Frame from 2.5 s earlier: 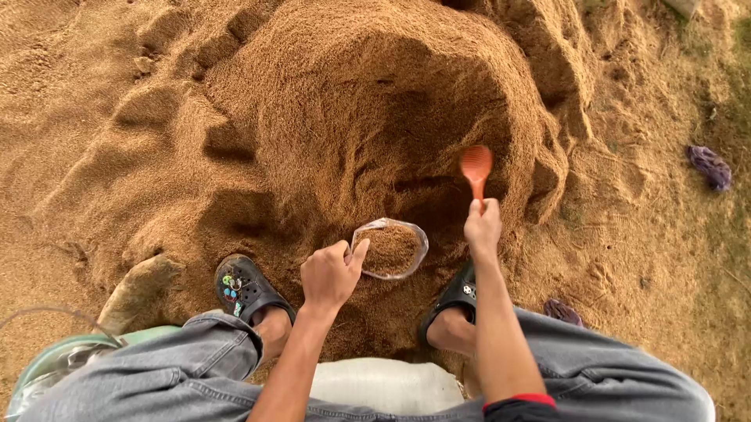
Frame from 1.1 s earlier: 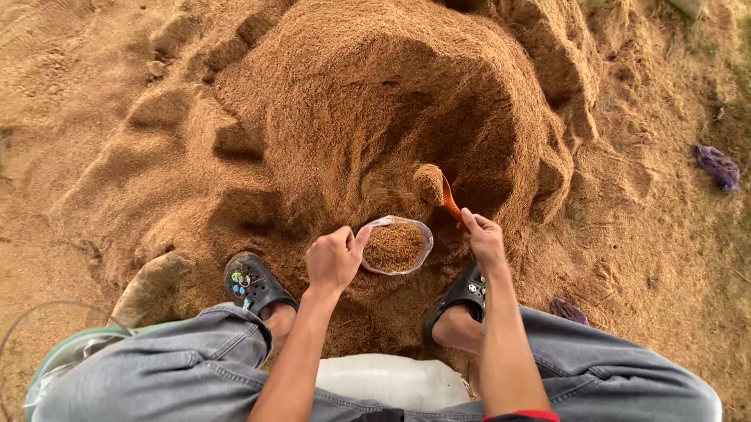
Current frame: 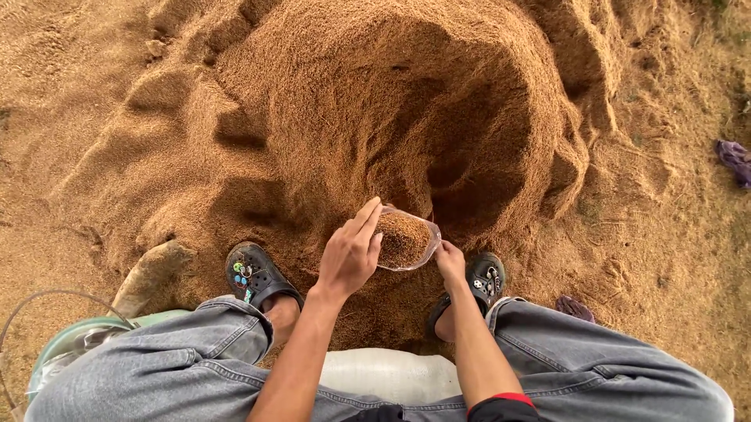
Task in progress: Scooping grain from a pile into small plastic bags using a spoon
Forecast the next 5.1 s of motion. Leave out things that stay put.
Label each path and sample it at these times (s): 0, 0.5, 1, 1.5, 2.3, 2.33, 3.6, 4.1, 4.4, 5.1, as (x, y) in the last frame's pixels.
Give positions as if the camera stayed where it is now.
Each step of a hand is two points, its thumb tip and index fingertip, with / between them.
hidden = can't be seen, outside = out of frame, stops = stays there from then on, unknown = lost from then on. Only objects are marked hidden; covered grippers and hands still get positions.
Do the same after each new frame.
orange plastic spoon: hidden (443, 201) (416, 226) (414, 234) (468, 188) (471, 193) (440, 211) (414, 242) (440, 192) (439, 204)
left hand: (379, 232)/(382, 209) (370, 220)/(361, 205) (371, 217)/(358, 235) (374, 229)/(359, 247) (369, 228)/(359, 248) (370, 228)/(359, 249) (371, 224)/(351, 246) (374, 224)/(353, 247) (375, 235)/(360, 251) (371, 245)/(372, 254)
right hand: (436, 241)/(433, 241) (469, 219)/(467, 236) (453, 244)/(452, 247) (441, 246)/(447, 254) (481, 223)/(468, 225) (479, 227)/(469, 228) (473, 231)/(471, 228) (452, 252)/(454, 260) (452, 224)/(453, 242) (453, 242)/(443, 259)

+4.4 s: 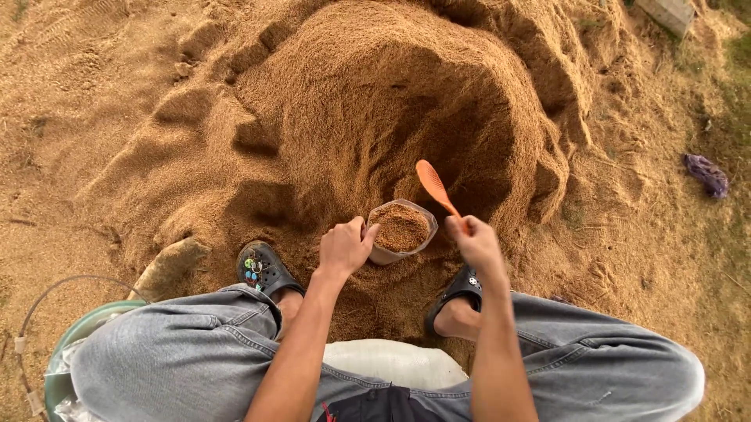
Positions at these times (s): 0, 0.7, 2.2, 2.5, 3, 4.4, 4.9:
orange plastic spoon: (437, 190) (436, 199) hidden outside outside outside outside
clear plastic bag of grain: (400, 230) (409, 243) outside outside outside outside outside
left hand: (379, 228)/(365, 244) (375, 238)/(375, 248) outside outside outside outside outside
right hand: (448, 218)/(449, 235) (449, 233)/(441, 249) unknown

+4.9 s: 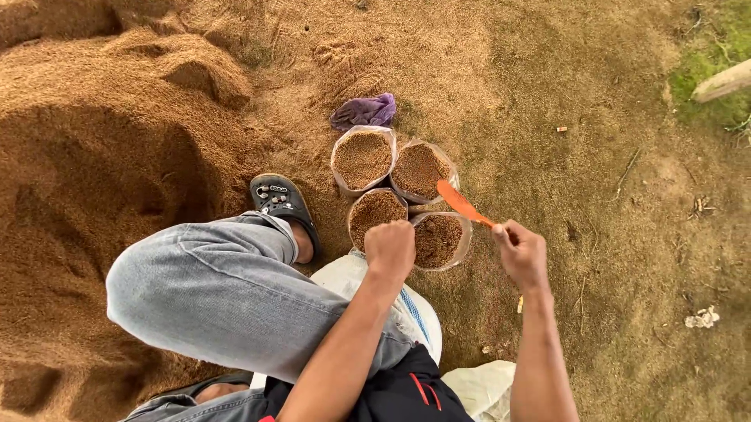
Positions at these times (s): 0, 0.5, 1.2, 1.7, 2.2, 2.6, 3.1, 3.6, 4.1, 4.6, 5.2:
orange plastic spoon: (461, 204) (443, 231) (444, 239) (434, 201) (254, 180) outside outside outside outside outside outside
left hand: (400, 239)/(397, 241) (399, 231)/(397, 238) (401, 233)/(399, 238) (411, 223)/(402, 225) (237, 301)/(258, 295) outside outside outside outside outside outside
right hand: (490, 229)/(494, 250) (471, 243)/(485, 263) (476, 249)/(490, 269) (469, 216)/(475, 240) (332, 213)/(344, 226) outside outside outside outside outside outside

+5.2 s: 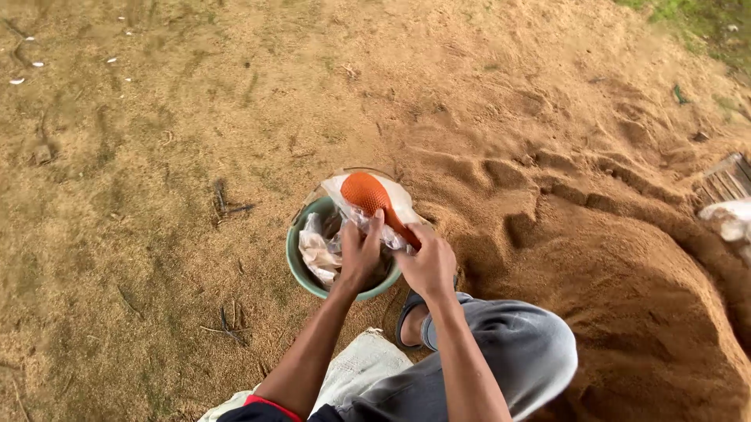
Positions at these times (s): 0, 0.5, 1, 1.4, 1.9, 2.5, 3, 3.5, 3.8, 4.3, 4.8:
orange plastic spoon: (373, 202) (608, 233) (702, 367) (701, 385) outside (657, 365) outside (544, 390) (571, 383) (580, 384) (574, 388)
clear plastic bag, mostly empty: (371, 209) (569, 232) (649, 378) (652, 413) (668, 381) (608, 363) (553, 297) (529, 326) (513, 333) (502, 327) (525, 312)
left hand: (378, 219)/(381, 234) (564, 250)/(561, 251) (671, 384)/(648, 379) (645, 411)/(644, 416) (636, 350)/(644, 355) (623, 351)/(606, 327) (547, 318)/(580, 316) (527, 327)/(566, 336) (514, 347)/(542, 346) (503, 346)/(513, 349) (535, 346)/(555, 357)
right hand: (400, 244)/(403, 233) (578, 291)/(587, 287) (679, 406)/(664, 393) (667, 411)/(654, 421) outside (640, 395)/(625, 402) outside (541, 408)/(526, 407) (573, 405)/(555, 408) (591, 411)/(573, 421) (585, 403)/(569, 421)

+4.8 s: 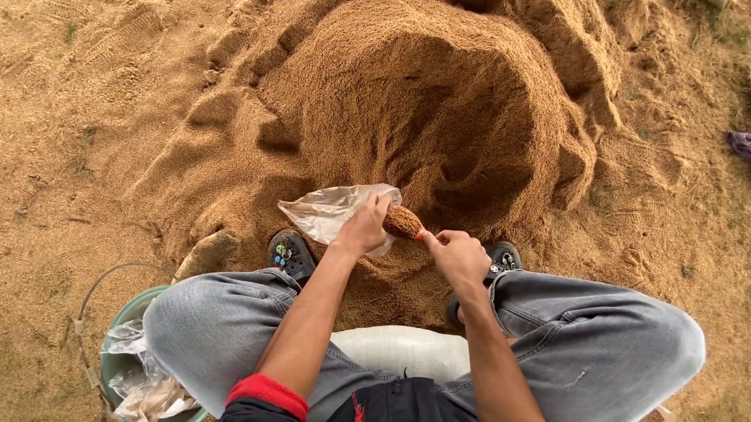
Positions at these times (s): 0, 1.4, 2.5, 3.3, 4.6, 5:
orange plastic spoon: (408, 226) (451, 215) (429, 206) (449, 208) (401, 201) (467, 184)
clear plastic bag, mostly empty: (337, 213) (358, 204) (362, 212) (367, 198) (367, 210) (371, 200)
left hand: (370, 225)/(388, 210) (354, 205)/(367, 185) (370, 211)/(383, 179) (354, 199)/(357, 192) (372, 188)/(362, 204) (359, 184)/(354, 199)
right hand: (420, 231)/(431, 247) (457, 241)/(457, 235) (448, 220)/(454, 226) (457, 235)/(455, 229) (421, 212)/(425, 213) (462, 220)/(467, 203)

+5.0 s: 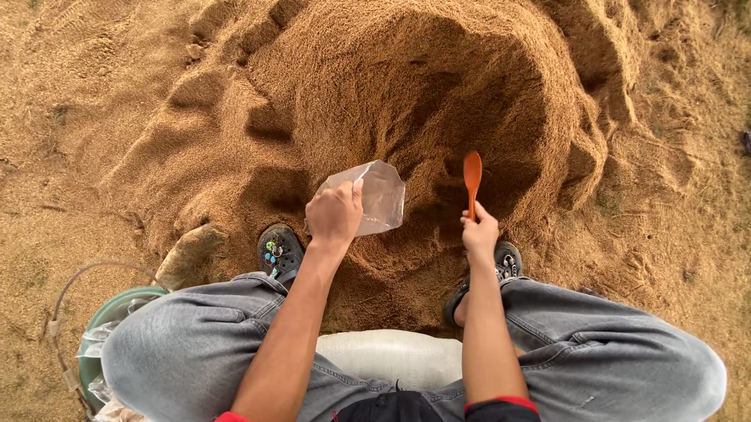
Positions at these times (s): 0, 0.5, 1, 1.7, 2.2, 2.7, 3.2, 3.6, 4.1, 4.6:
orange plastic spoon: (472, 182) (404, 235) (388, 235) (395, 190) (426, 214) (393, 239) (419, 204) (399, 189) (434, 206) (397, 221)
right hand: (465, 221)/(471, 201) (413, 261)/(410, 252) (399, 249)/(397, 254) (424, 206)/(420, 202) (425, 248)/(425, 234) (403, 263)/(398, 257) (433, 215)/(437, 231) (430, 203)/(433, 207) (436, 242)/(440, 230) (413, 230)/(413, 240)

